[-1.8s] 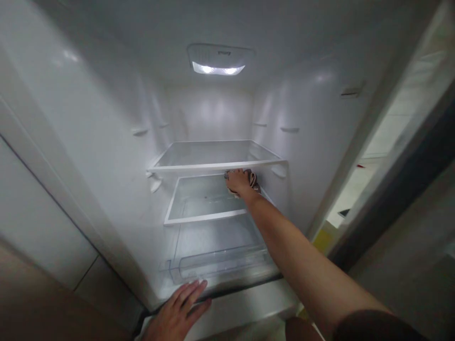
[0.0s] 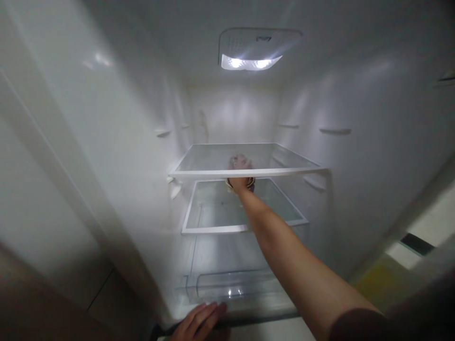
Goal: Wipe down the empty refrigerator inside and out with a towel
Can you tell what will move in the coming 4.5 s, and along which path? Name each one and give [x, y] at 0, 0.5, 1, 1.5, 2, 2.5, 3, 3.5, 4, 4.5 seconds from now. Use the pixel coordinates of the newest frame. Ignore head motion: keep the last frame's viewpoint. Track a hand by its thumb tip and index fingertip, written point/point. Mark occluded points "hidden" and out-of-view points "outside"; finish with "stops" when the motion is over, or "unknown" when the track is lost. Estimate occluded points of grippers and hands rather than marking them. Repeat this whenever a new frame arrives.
brown patterned towel: [241, 177] [249, 170] [202, 181] [247, 189] [265, 176] [260, 178] [235, 180] [209, 182] [237, 191] [241, 197]
left hand: [217, 332]/[223, 312] [215, 334]/[221, 312] [217, 338]/[225, 323] [211, 331]/[230, 328] [213, 332]/[232, 328] [217, 338]/[232, 329] [219, 337]/[228, 326] [219, 339]/[228, 327] outside/[228, 331] [209, 335]/[231, 328]
right hand: [233, 166]/[238, 158] [249, 157]/[257, 152] [197, 161]/[197, 157] [239, 181]/[244, 179] [262, 168]/[267, 158] [258, 167]/[260, 165] unknown

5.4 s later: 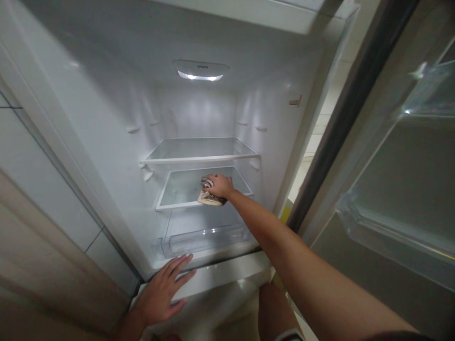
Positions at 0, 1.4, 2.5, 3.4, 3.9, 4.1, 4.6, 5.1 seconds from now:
brown patterned towel: [213, 191] [203, 197] [179, 184] [203, 199] [230, 213] [245, 252] [288, 335] [263, 300]
left hand: [183, 292]/[197, 271] [182, 294]/[197, 272] [183, 300]/[195, 270] [181, 291]/[196, 271] [183, 290]/[198, 274] [187, 288]/[196, 273] [249, 300]/[239, 267] outside/[232, 272]
right hand: [202, 189]/[206, 179] [191, 193]/[194, 183] [166, 182]/[168, 176] [190, 197]/[191, 188] [223, 208]/[221, 198] [245, 231]/[240, 214] [308, 283]/[283, 262] [274, 278]/[264, 257]

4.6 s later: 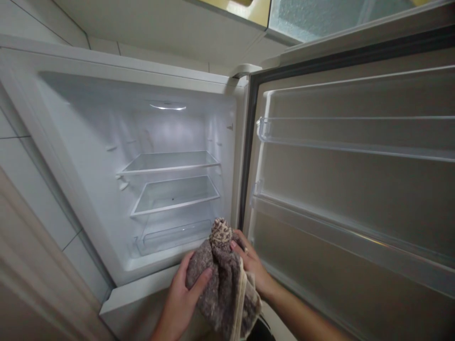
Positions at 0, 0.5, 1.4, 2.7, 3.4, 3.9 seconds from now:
brown patterned towel: [223, 281] [208, 262] [184, 277] [194, 286] [207, 286] [214, 274]
left hand: [200, 265]/[199, 250] [219, 300]/[191, 252] unknown
right hand: [232, 241]/[224, 235] [209, 239]/[212, 234] [215, 255]/[222, 218] [228, 249]/[225, 250] [223, 266]/[199, 246] [213, 271]/[206, 232]

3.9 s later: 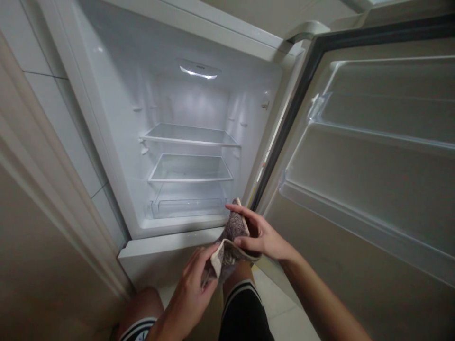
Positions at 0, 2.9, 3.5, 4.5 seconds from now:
brown patterned towel: [230, 246] [155, 250] [183, 248] [209, 257]
left hand: [211, 275]/[222, 254] [88, 213]/[80, 212] [165, 226]/[160, 224] [185, 256]/[185, 237]
right hand: [234, 243]/[226, 208] [224, 220]/[231, 219] [187, 219]/[194, 207] [209, 220]/[212, 207]

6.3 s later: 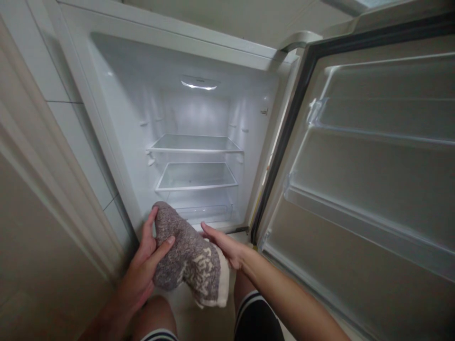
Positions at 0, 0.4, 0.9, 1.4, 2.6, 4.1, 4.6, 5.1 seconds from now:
brown patterned towel: [189, 257] [186, 243] [190, 243] [196, 230] hidden [216, 160] [186, 149] [161, 172]
left hand: [174, 230]/[155, 210] [174, 237]/[160, 208] [178, 241]/[171, 227] [170, 220]/[170, 219] [175, 249]/[185, 244] [174, 246]/[185, 241] [177, 251]/[184, 245] [174, 266]/[184, 242]
right hand: [199, 224]/[190, 238] [207, 220]/[212, 198] [216, 223]/[210, 214] [201, 209]/[206, 206] unknown

